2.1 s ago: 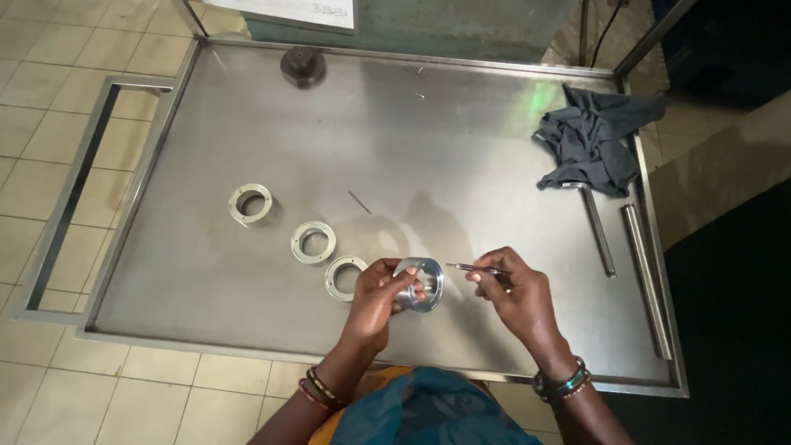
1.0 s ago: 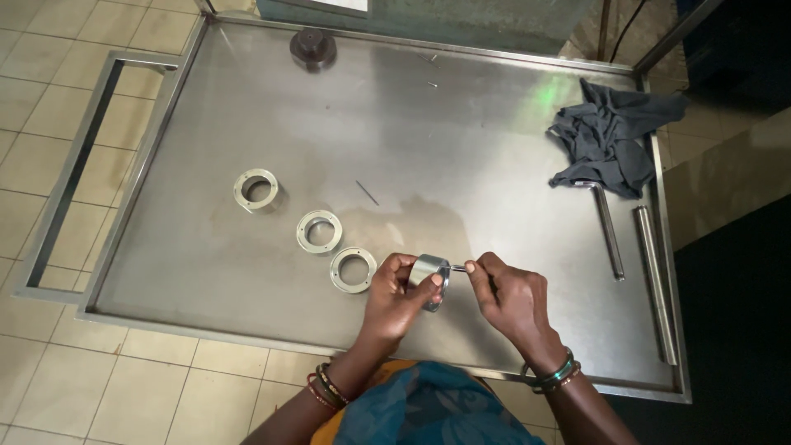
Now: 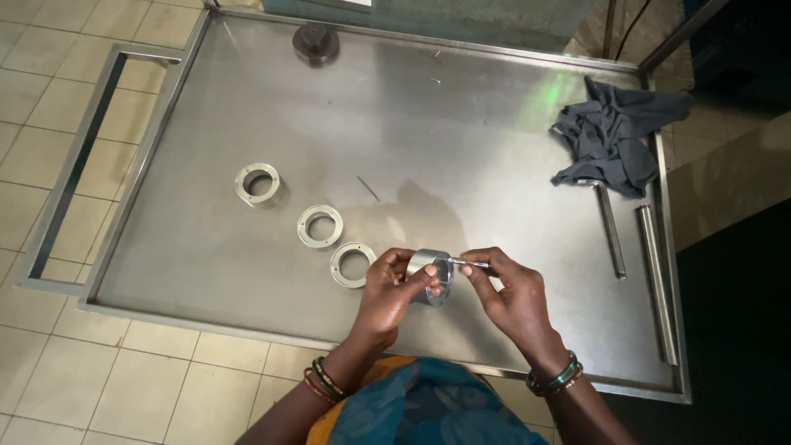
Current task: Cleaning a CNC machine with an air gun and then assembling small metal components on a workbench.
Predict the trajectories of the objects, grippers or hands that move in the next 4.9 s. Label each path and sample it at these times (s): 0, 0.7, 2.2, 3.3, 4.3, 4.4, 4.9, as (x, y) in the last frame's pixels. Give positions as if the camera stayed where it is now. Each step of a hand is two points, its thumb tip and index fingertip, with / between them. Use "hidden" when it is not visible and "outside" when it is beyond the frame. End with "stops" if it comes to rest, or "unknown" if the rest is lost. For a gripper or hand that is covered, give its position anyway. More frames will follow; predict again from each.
machined metal ring: (430, 276) (429, 272) (424, 267) (425, 261) (447, 215) (449, 209) (441, 204)
slim metal hand tool: (471, 262) (463, 262) (458, 285) (472, 267) (505, 253) (501, 263) (478, 275)
left hand: (431, 269)/(424, 258) (436, 270)/(427, 258) (425, 256)/(417, 252) (418, 248)/(418, 246) (452, 202)/(441, 199) (453, 202)/(448, 199) (411, 239)/(400, 231)
right hand: (465, 270)/(465, 260) (469, 262)/(469, 257) (460, 291)/(465, 278) (472, 273)/(469, 263) (507, 255)/(511, 251) (501, 266)/(505, 262) (479, 280)/(482, 273)

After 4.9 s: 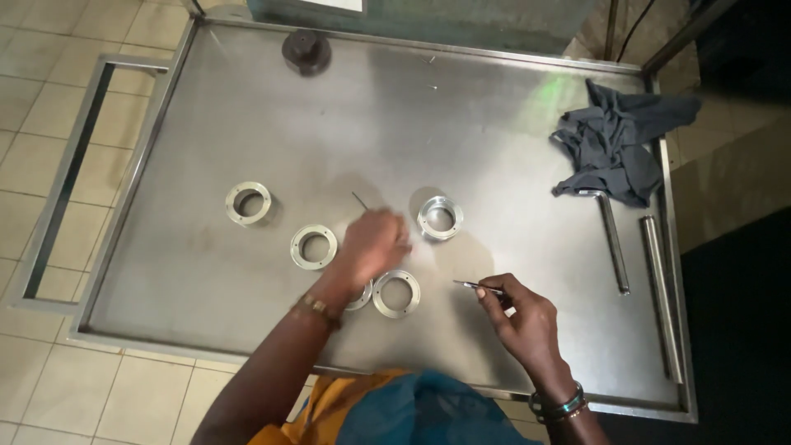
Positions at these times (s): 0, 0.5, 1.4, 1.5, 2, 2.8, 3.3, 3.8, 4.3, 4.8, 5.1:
machined metal ring: (397, 293) (418, 279) (413, 313) (412, 312) (409, 305) (414, 300) (410, 297) (412, 296) (411, 299) (419, 294) (456, 274)
slim metal hand tool: (480, 287) (469, 289) (444, 296) (445, 296) (441, 292) (450, 317) (446, 318) (458, 309) (459, 295) (457, 286) (491, 278)
left hand: (410, 249)/(399, 240) (430, 288)/(414, 265) (408, 299)/(407, 285) (408, 299)/(407, 284) (414, 300)/(404, 278) (404, 283)/(406, 275) (405, 284)/(401, 272) (401, 283)/(398, 271) (406, 287)/(404, 271) (421, 290)/(409, 266) (453, 263)/(453, 251)
right hand: (480, 293)/(484, 285) (470, 295)/(470, 283) (443, 303)/(441, 293) (443, 300)/(448, 293) (447, 297)/(450, 292) (449, 326)/(440, 316) (445, 323)/(451, 310) (456, 315)/(453, 304) (457, 300)/(467, 293) (466, 288)/(474, 291) (490, 279)/(494, 274)

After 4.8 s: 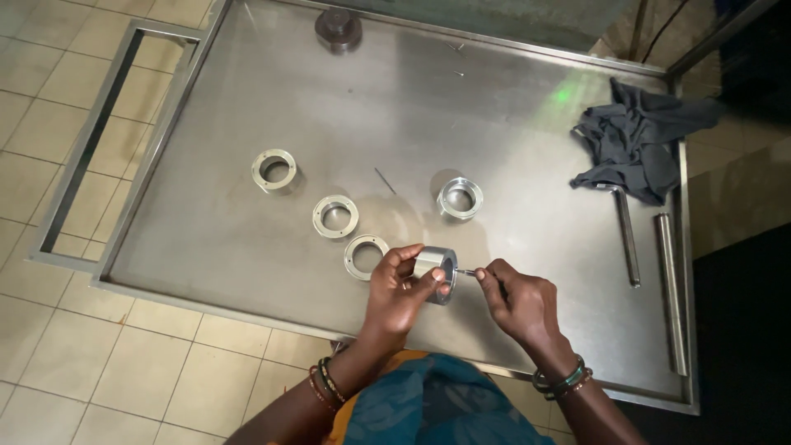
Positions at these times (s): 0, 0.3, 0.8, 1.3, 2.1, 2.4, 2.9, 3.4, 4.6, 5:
machined metal ring: (435, 273) (470, 261) (493, 256) stops
machined metal ring: (367, 258) (367, 258) (367, 258) (374, 266) (386, 279) (404, 296) (406, 297) (406, 288) (401, 278) (397, 275)
slim metal hand tool: (471, 272) (506, 265) (533, 269) (520, 276) (440, 281) (440, 275) (443, 276) (438, 274) (436, 293) (432, 291)
left hand: (438, 270)/(426, 248) (468, 250)/(467, 240) (497, 242)/(493, 231) (416, 222)/(417, 218) (392, 271)/(391, 264) (401, 280)/(405, 278) (403, 282)/(406, 278) (415, 287)/(408, 273) (400, 272)/(397, 263) (404, 272)/(394, 256)
right hand: (480, 274)/(487, 278) (505, 266)/(509, 262) (529, 272)/(533, 263) (512, 276)/(515, 268) (441, 286)/(437, 274) (440, 282)/(437, 271) (440, 280)/(445, 272) (442, 272)/(452, 285) (428, 297)/(434, 292) (432, 290)/(443, 294)

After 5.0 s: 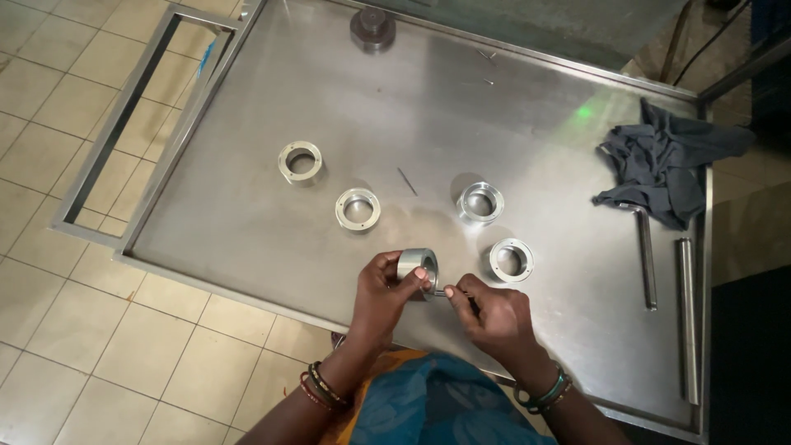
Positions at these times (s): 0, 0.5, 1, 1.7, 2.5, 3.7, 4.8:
machined metal ring: (418, 273) (419, 274) (419, 273) (454, 262) (447, 252) stops
machined metal ring: (357, 210) (357, 210) (357, 210) (357, 210) (359, 212) (416, 289) (416, 280)
slim metal hand tool: (449, 293) (464, 278) (463, 278) (482, 277) (482, 281) (442, 268) (452, 266)
left hand: (422, 272)/(412, 255) (409, 263)/(412, 258) (418, 265)/(414, 257) (457, 248)/(455, 248) (364, 189)/(350, 177) (408, 271)/(413, 269) (418, 277)/(411, 260)
right hand: (450, 292)/(459, 297) (468, 284)/(465, 273) (466, 282)/(472, 278) (487, 281)/(486, 275) (479, 284)/(480, 275) (447, 273)/(443, 264) (454, 270)/(452, 262)

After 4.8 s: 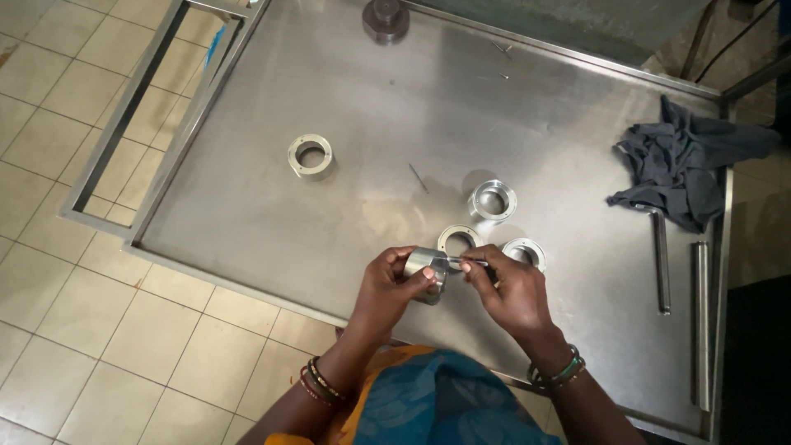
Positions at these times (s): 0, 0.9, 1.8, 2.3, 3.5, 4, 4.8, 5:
machined metal ring: (426, 274) (431, 281) (421, 270) (424, 272) (420, 268) (420, 269) (404, 225) (402, 222)
slim metal hand tool: (465, 261) (468, 266) (459, 281) (456, 287) (465, 273) (461, 275) (479, 267) (477, 269)
left hand: (430, 271)/(422, 254) (436, 275)/(430, 260) (417, 261)/(415, 253) (423, 264)/(420, 254) (413, 258)/(412, 246) (421, 263)/(413, 245) (402, 210)/(401, 200) (388, 193)/(382, 190)
right hand: (466, 266)/(465, 257) (471, 269)/(476, 261) (461, 292)/(456, 276) (452, 296)/(448, 281) (469, 279)/(465, 265) (466, 274)/(473, 266) stops

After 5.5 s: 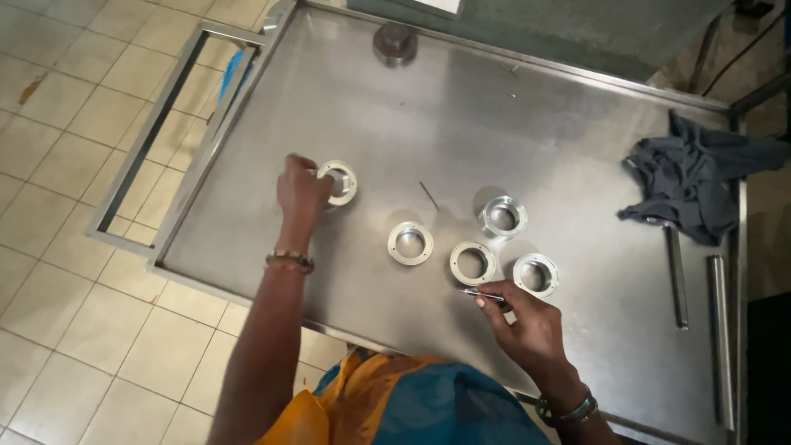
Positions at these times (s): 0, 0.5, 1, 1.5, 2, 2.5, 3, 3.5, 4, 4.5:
machined metal ring: (336, 183) (415, 296) (430, 302) (434, 297) (432, 292) (434, 290) (429, 285) (430, 282) (438, 285) (441, 289)
slim metal hand tool: (484, 294) (460, 291) (463, 292) (464, 290) (469, 287) (471, 286) (470, 308) (463, 305) (463, 312) (480, 287)
left hand: (325, 179)/(312, 170) (397, 279)/(406, 278) (426, 288)/(427, 284) (439, 292)/(436, 280) (437, 288)/(432, 275) (436, 287)/(431, 272) (422, 270)/(424, 268) (428, 272)/(428, 265) (430, 270)/(433, 267) (428, 270)/(434, 272)
right hand: (480, 297)/(484, 287) (459, 296)/(458, 283) (459, 294)/(462, 283) (470, 287)/(481, 297) (470, 291)/(474, 284) (468, 291)/(470, 277) (465, 317)/(463, 303) (467, 305)/(474, 302) (470, 319)/(467, 313) (487, 296)/(485, 285)

